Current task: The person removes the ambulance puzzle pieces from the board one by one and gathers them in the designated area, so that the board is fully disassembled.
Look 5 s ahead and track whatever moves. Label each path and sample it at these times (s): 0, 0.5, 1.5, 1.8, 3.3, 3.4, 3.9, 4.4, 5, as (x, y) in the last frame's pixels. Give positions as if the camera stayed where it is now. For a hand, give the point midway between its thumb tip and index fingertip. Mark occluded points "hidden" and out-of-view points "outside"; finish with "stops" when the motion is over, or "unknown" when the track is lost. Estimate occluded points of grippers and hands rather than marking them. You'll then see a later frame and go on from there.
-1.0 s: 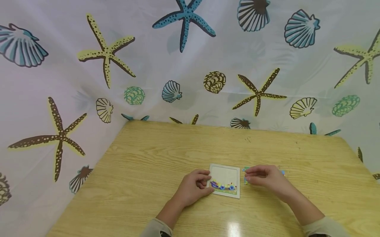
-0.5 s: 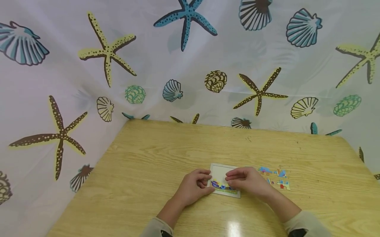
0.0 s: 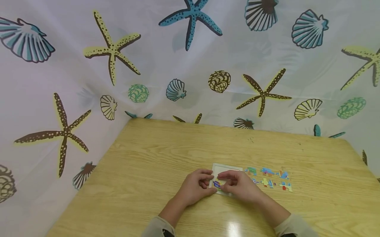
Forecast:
puzzle piece with purple patch: (217, 184) (217, 184) (219, 183) (222, 184) (252, 194) (252, 194) hidden hidden hidden
right hand: (207, 175) (205, 175) (206, 174) (209, 174) (238, 183) (238, 183) (232, 179) (220, 177) (216, 177)

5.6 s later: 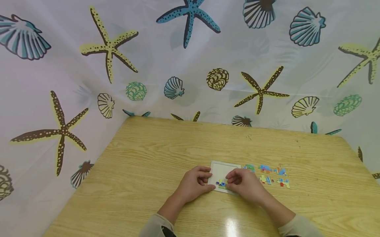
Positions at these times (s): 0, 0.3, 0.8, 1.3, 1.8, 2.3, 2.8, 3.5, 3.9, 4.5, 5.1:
puzzle piece with blue wheel and purple tab: (223, 184) (223, 184) (222, 185) (224, 184) (224, 183) (237, 184) (255, 187) (269, 192) (269, 194) hidden hidden
right hand: (213, 176) (212, 176) (211, 176) (212, 174) (214, 172) (227, 172) (243, 176) (254, 180) (254, 177) (232, 175) (216, 176)

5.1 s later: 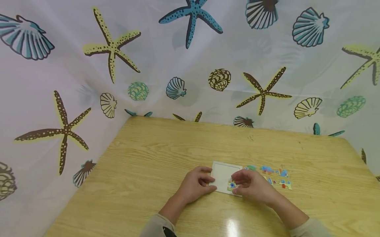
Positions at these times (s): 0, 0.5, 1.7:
corner puzzle piece with blue wheel: (232, 186) (232, 187) (261, 190)
right hand: (218, 177) (218, 176) (245, 176)

